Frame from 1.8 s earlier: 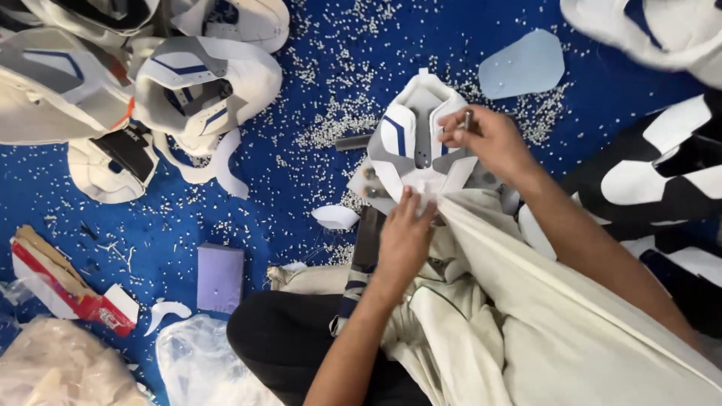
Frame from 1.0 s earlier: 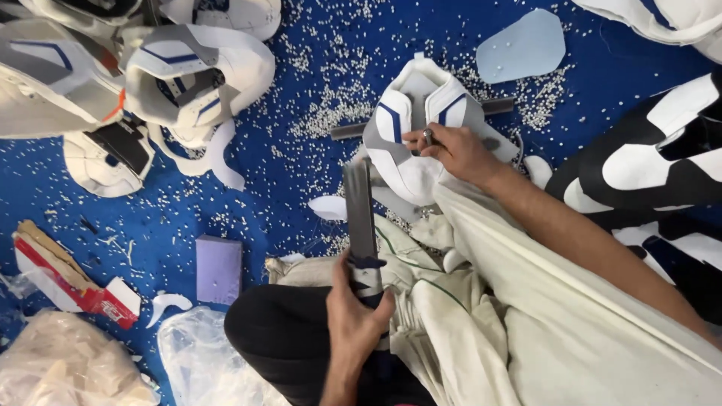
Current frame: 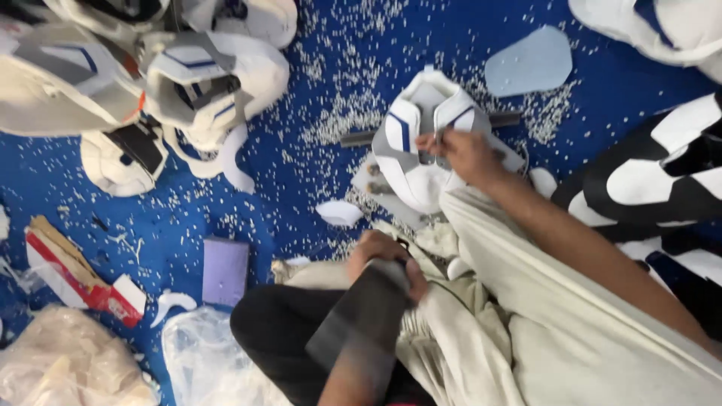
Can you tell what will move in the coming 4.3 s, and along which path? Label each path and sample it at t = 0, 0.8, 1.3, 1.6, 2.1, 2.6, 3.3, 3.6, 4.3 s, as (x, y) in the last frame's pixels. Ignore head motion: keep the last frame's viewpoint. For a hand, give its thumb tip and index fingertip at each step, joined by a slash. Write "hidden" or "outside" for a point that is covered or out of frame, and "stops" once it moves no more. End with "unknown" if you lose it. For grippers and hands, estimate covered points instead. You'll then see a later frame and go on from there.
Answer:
flat metal striking bar with wrapped handle: (367, 310) (388, 207) (386, 204) (425, 176) (404, 212) (352, 229) (351, 230) (335, 354) (381, 202)
thin metal hole punch: (438, 142) (442, 108) (446, 99) (445, 103) (442, 111) (410, 129) (413, 119) (406, 135) (409, 131)
left hand: (417, 261)/(391, 245) (422, 240)/(395, 225) (420, 242)/(393, 231) (428, 225)/(403, 211) (425, 227)/(404, 211) (398, 267)/(372, 261) (394, 263)/(370, 259) (396, 278)/(367, 270) (400, 236)/(380, 227)
right hand: (436, 139)/(428, 139) (441, 109)/(435, 112) (444, 94)/(439, 99) (439, 125)/(430, 114) (441, 105)/(438, 105) (406, 138)/(405, 139) (406, 124)/(402, 126) (407, 139)/(398, 140) (409, 141)/(402, 138)

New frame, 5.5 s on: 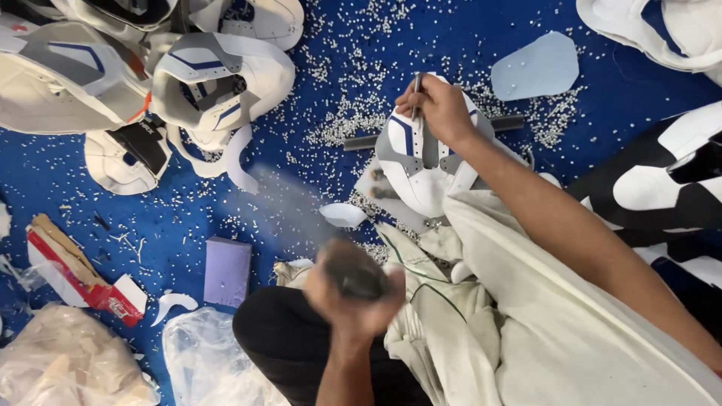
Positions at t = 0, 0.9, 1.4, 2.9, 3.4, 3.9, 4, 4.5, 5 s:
flat metal striking bar with wrapped handle: (327, 242) (368, 274) (381, 284) stops
thin metal hole punch: (416, 96) (497, 102) (529, 154) hidden hidden hidden hidden hidden hidden
white and grey shoe upper with blue stripes: (431, 147) (434, 121) hidden hidden hidden hidden hidden hidden hidden
white square punching board: (434, 180) (434, 180) (447, 138) (466, 219) stops
left hand: (399, 261)/(355, 249) (405, 128)/(373, 121) (401, 168)/(383, 145) (434, 218)/(431, 192) (431, 216)/(430, 192) (417, 201)/(411, 180) (415, 199)/(409, 177) (422, 227)/(426, 203) (423, 227)/(424, 205)
right hand: (413, 94)/(409, 98) (491, 108)/(485, 94) (522, 156)/(520, 131) (620, 245)/(624, 219) (649, 305)/(652, 288) (688, 317)/(687, 303) (689, 318)/(688, 304) (677, 318)/(671, 309) (615, 286)/(608, 284)

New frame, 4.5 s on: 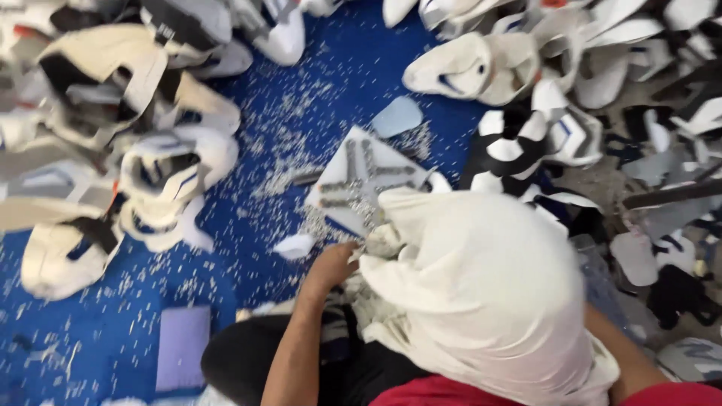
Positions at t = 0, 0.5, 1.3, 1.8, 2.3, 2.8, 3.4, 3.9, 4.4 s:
thin metal hole punch: hidden hidden (444, 172) (411, 168) (408, 168) hidden hidden hidden (386, 156)
white and grey shoe upper with blue stripes: (451, 68) (451, 68) (451, 68) (451, 68) (451, 68) outside (358, 41) (355, 117) (351, 120)
white square punching board: (363, 180) (363, 180) (361, 159) (358, 161) (359, 171) stops
long dark metal bar: (350, 170) (350, 170) (350, 170) (355, 131) (356, 150) stops
left hand: (360, 264)/(359, 247) (361, 269)/(358, 254) (333, 225)/(322, 210) (327, 194)/(314, 189) (327, 187)/(315, 182) (337, 194)/(330, 187) (336, 106)/(337, 89) (354, 204)/(360, 181) (359, 223)/(355, 201)
right hand: (544, 277)/(540, 275) (500, 265)/(497, 269) (434, 176)/(436, 176) (395, 178)/(404, 172) (399, 169)/(407, 161) (435, 108)/(431, 102) (367, 108)/(358, 91) (387, 188)/(369, 172) (381, 162)/(374, 159)

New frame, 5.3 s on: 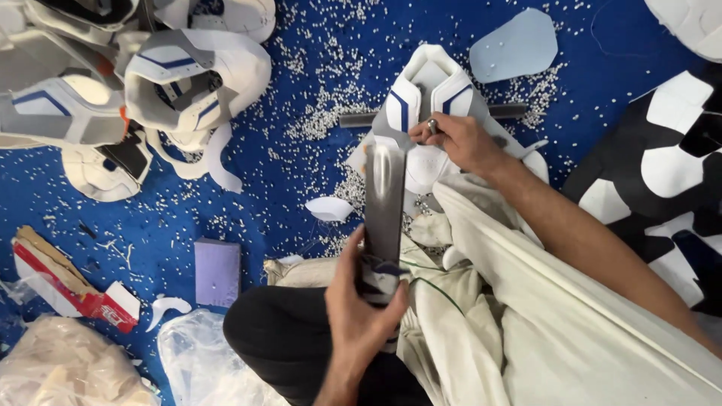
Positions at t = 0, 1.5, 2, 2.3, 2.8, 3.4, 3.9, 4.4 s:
flat metal striking bar with wrapped handle: (384, 226) (349, 241) (385, 212) (400, 181) (406, 187) (353, 318) (356, 212) (376, 265)
thin metal hole punch: (432, 127) (438, 105) (440, 97) (451, 96) (449, 96) (446, 96) (413, 115) (408, 144)
white and grey shoe upper with blue stripes: (430, 115) (425, 121) (425, 120) (429, 123) (429, 128) (425, 135) (421, 131) (431, 124)
left hand: (405, 288)/(359, 234) (418, 241)/(385, 233) (431, 228)/(398, 216) (422, 215)/(400, 207) (424, 215)/(402, 206) (423, 227)/(392, 212) (392, 247)/(375, 246) (408, 257)/(379, 247)
right hand: (433, 134)/(423, 135) (435, 107)/(428, 113) (436, 97)/(428, 103) (445, 91)/(440, 99) (448, 93)/(435, 84) (438, 93)/(435, 94) (414, 108)/(409, 109) (408, 142)/(395, 136)

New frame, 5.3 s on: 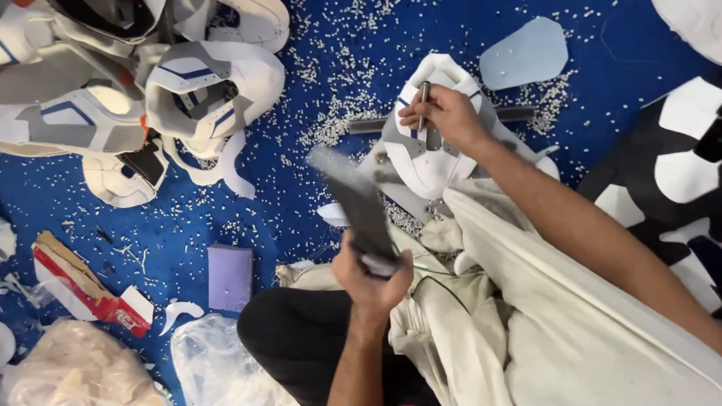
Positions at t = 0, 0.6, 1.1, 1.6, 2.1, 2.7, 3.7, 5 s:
flat metal striking bar with wrapped handle: (361, 217) (376, 240) (374, 247) (314, 338) (386, 270) (397, 275) (397, 275) (385, 264)
thin metal hole punch: (423, 107) (417, 111) (426, 99) (428, 82) (509, 68) hidden hidden (441, 129)
white and grey shoe upper with blue stripes: (434, 126) (432, 132) (437, 130) (436, 133) (438, 127) outside hidden hidden
white and grey shoe upper with blue stripes: (692, 27) (692, 27) (692, 27) (692, 27) (692, 27) outside hidden (449, 130)
left hand: (407, 248)/(380, 242) (409, 226)/(387, 216) (418, 215)/(393, 209) (417, 261)/(381, 244) (374, 277)/(350, 258) (277, 39)/(270, 37) (389, 82)/(402, 44) (391, 295)/(362, 266)
right hand: (420, 104)/(415, 107) (417, 110)/(409, 112) (426, 93)/(419, 96) (426, 81)/(421, 84) (527, 46)/(510, 53) (706, 18)/outside (475, 47)/(472, 3) (435, 137)/(433, 136)

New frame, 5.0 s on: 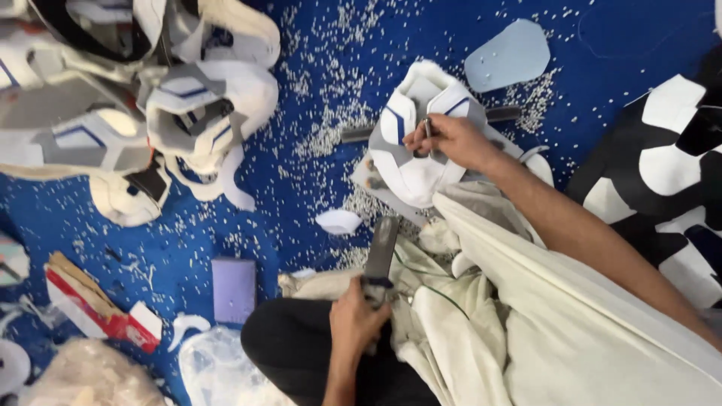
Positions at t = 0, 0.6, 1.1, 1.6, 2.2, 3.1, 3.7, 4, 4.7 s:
flat metal striking bar with wrapped handle: (378, 271) (386, 261) (339, 249) (389, 193) (379, 194) (372, 221) (403, 185) (346, 322) (369, 334)
thin metal hole punch: (428, 133) (422, 166) (432, 125) (438, 118) (439, 103) (440, 111) (455, 88) (440, 93) (441, 86)
left hand: (388, 301)/(358, 274) (414, 259)/(388, 237) (398, 278)/(362, 268) (415, 238)/(392, 230) (420, 234)/(392, 223) (414, 263)/(385, 250) (423, 234)/(399, 226) (427, 255)/(386, 239) (431, 283)/(386, 253)
right hand: (422, 142)/(420, 141) (424, 169)/(407, 154) (426, 128)/(421, 131) (431, 123)/(424, 121) (436, 105)/(432, 109) (436, 111)/(428, 116) (449, 88)/(439, 97) (435, 99)/(430, 104) (436, 89)/(432, 91)

